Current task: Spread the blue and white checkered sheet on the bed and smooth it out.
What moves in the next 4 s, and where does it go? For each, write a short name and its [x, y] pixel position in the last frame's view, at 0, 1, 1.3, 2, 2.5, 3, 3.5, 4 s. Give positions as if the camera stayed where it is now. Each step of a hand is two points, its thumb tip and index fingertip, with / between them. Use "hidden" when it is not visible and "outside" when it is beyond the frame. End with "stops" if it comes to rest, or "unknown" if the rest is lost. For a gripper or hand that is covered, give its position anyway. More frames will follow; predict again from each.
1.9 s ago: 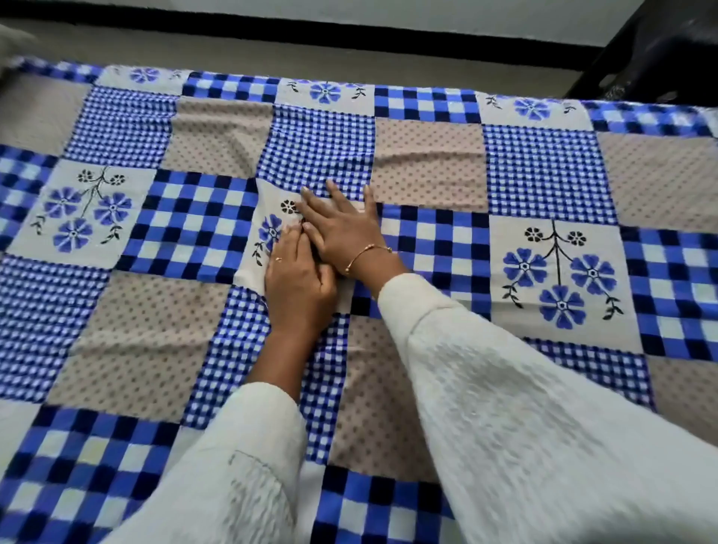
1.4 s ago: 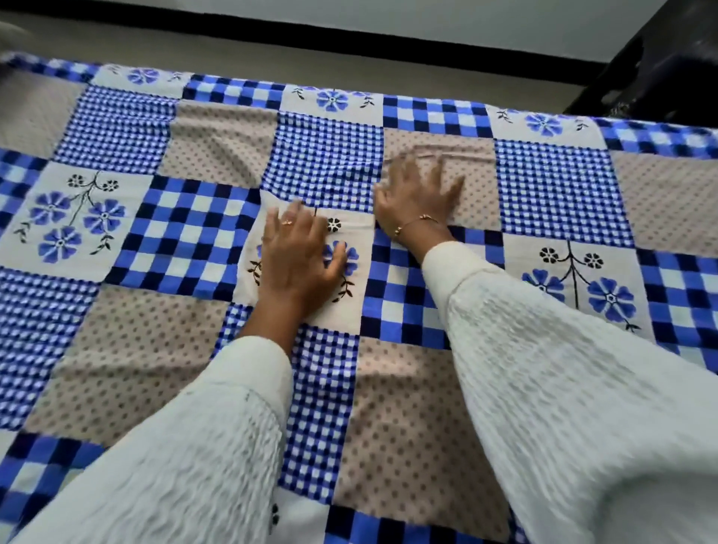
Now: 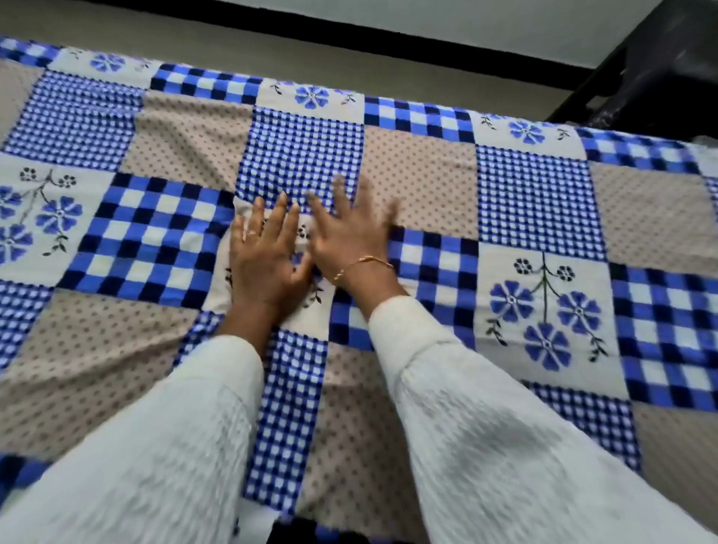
blue and white checkered sheet: [348, 314] [438, 444] [481, 501] outside outside outside [294, 500] [329, 342]
left hand: [312, 252]/[294, 212] [403, 521]/[394, 456] outside outside outside outside outside/[181, 446] [210, 357]/[229, 297]
right hand: [312, 217]/[315, 183] [461, 484]/[468, 434] outside outside outside outside [232, 538]/[302, 498] [249, 356]/[296, 331]

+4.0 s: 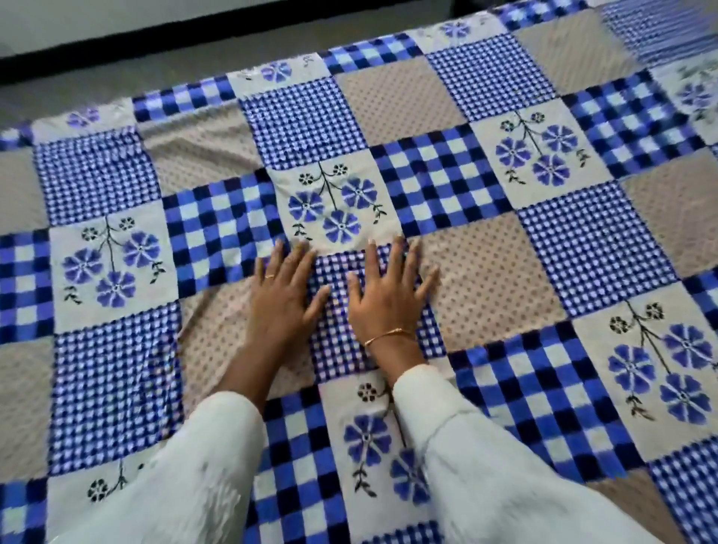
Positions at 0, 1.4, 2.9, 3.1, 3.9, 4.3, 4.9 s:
blue and white checkered sheet: [404, 236] [266, 219] [231, 206] [223, 223] [225, 217] [226, 249] [283, 244]
left hand: [329, 285]/[309, 247] [199, 171]/[167, 147] [196, 164]/[167, 135] [187, 159]/[166, 141] [190, 154]/[167, 130] [150, 167]/[138, 137] [163, 218]/[152, 197]
right hand: [353, 273]/[371, 248] [212, 119]/[234, 84] [190, 52]/[215, 58] [120, 111]/[136, 104] [149, 66]/[170, 55] [151, 148]/[156, 114] [185, 202]/[192, 172]

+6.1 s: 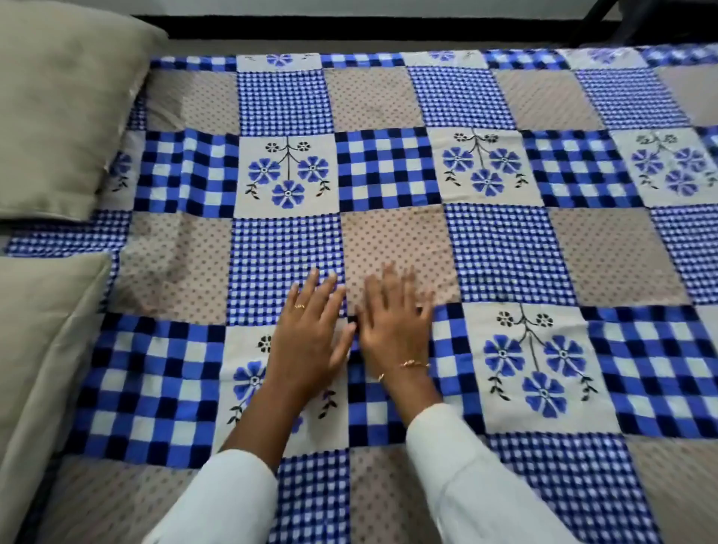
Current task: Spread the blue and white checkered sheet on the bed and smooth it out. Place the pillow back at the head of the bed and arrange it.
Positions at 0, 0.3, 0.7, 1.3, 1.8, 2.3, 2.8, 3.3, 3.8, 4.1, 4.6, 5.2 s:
blue and white checkered sheet: [449, 258] [498, 284] [557, 318] [562, 444] [453, 368] [415, 295] [403, 247] [373, 210] [355, 167] [356, 149] [353, 129] [331, 154]
left hand: [347, 324]/[337, 295] [364, 325]/[366, 309] [464, 441]/[469, 393] outside [210, 421]/[188, 372] [286, 311]/[293, 264] [205, 196]/[175, 168] [227, 139]/[198, 109] [220, 136]/[205, 125] [209, 122]/[196, 99] [212, 110]/[198, 88] [209, 107]/[189, 84]
right hand: [365, 306]/[374, 280] [378, 347]/[392, 317] [425, 463]/[470, 434] outside [280, 475]/[324, 429] [296, 320]/[339, 299] [253, 216]/[282, 200] [239, 147]/[248, 119] [220, 87]/[249, 65] [211, 70]/[241, 61] [226, 60]/[255, 78] [212, 65]/[226, 54]

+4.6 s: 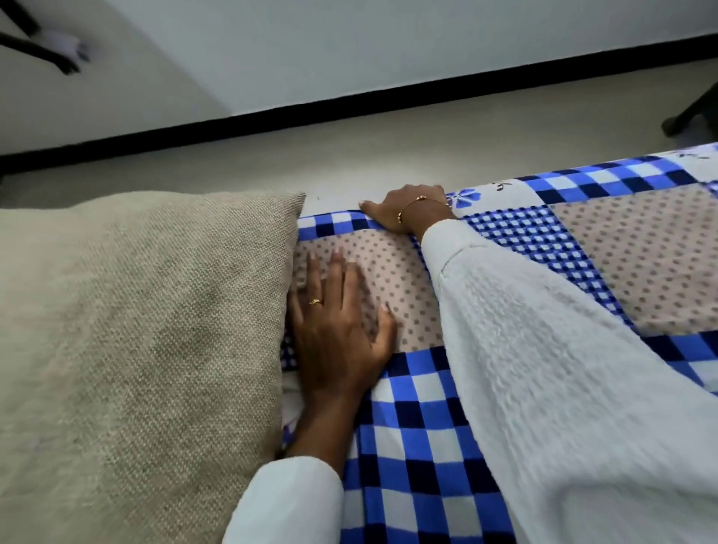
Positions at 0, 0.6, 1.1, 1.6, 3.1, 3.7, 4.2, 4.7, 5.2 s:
blue and white checkered sheet: [583, 280] [565, 333] [671, 412] outside hidden hidden hidden hidden outside
left hand: [382, 306]/[347, 264] [376, 301]/[333, 259] [384, 295]/[329, 243] [402, 489]/[373, 405] unknown
right hand: [364, 200]/[393, 208] [361, 221]/[371, 196] [427, 392]/[434, 344] outside unknown

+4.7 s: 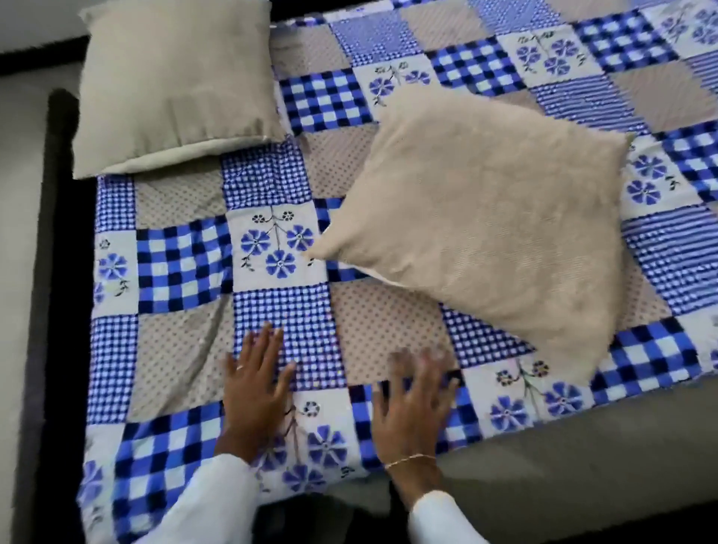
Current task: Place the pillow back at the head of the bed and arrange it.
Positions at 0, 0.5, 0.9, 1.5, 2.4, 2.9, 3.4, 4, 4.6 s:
blue and white checkered sheet: [370, 314] [253, 301] [246, 285] [272, 250] [252, 238] [184, 292] [209, 292] [223, 314] [246, 330]
left hand: [296, 360]/[278, 331] [87, 362]/[82, 363] [87, 285]/[89, 293] [133, 226]/[113, 207] [147, 207]/[142, 200] [95, 359]/[98, 365] [168, 332]/[184, 305] [189, 513]/[250, 469] [213, 531]/[265, 509]
right hand: [376, 380]/[397, 352] [181, 347]/[193, 318] [94, 324]/[95, 291] [129, 256]/[143, 222] [155, 230]/[171, 214] [121, 375]/[136, 345] [199, 349]/[234, 334] [293, 480]/[309, 466] [298, 492]/[292, 487]

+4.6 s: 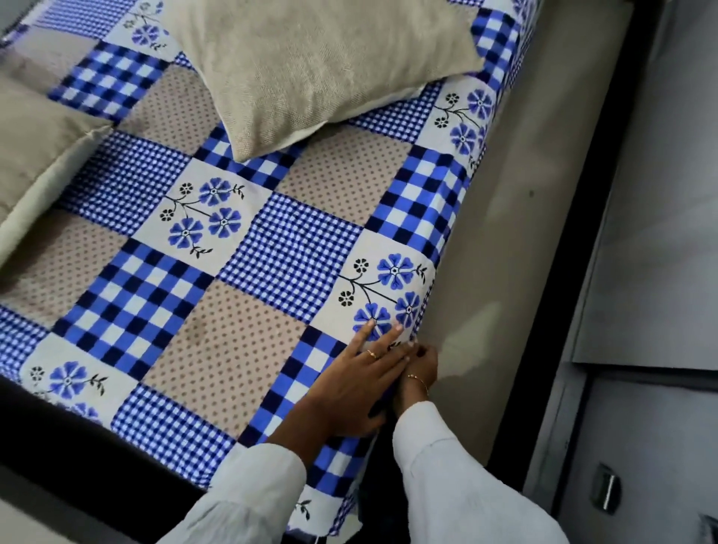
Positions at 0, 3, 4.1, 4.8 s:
blue and white checkered sheet: [258, 224] [358, 41] stops
beige pillow: [320, 56] hidden [152, 326] [152, 326]
left hand: [391, 406]/[405, 357] outside unknown

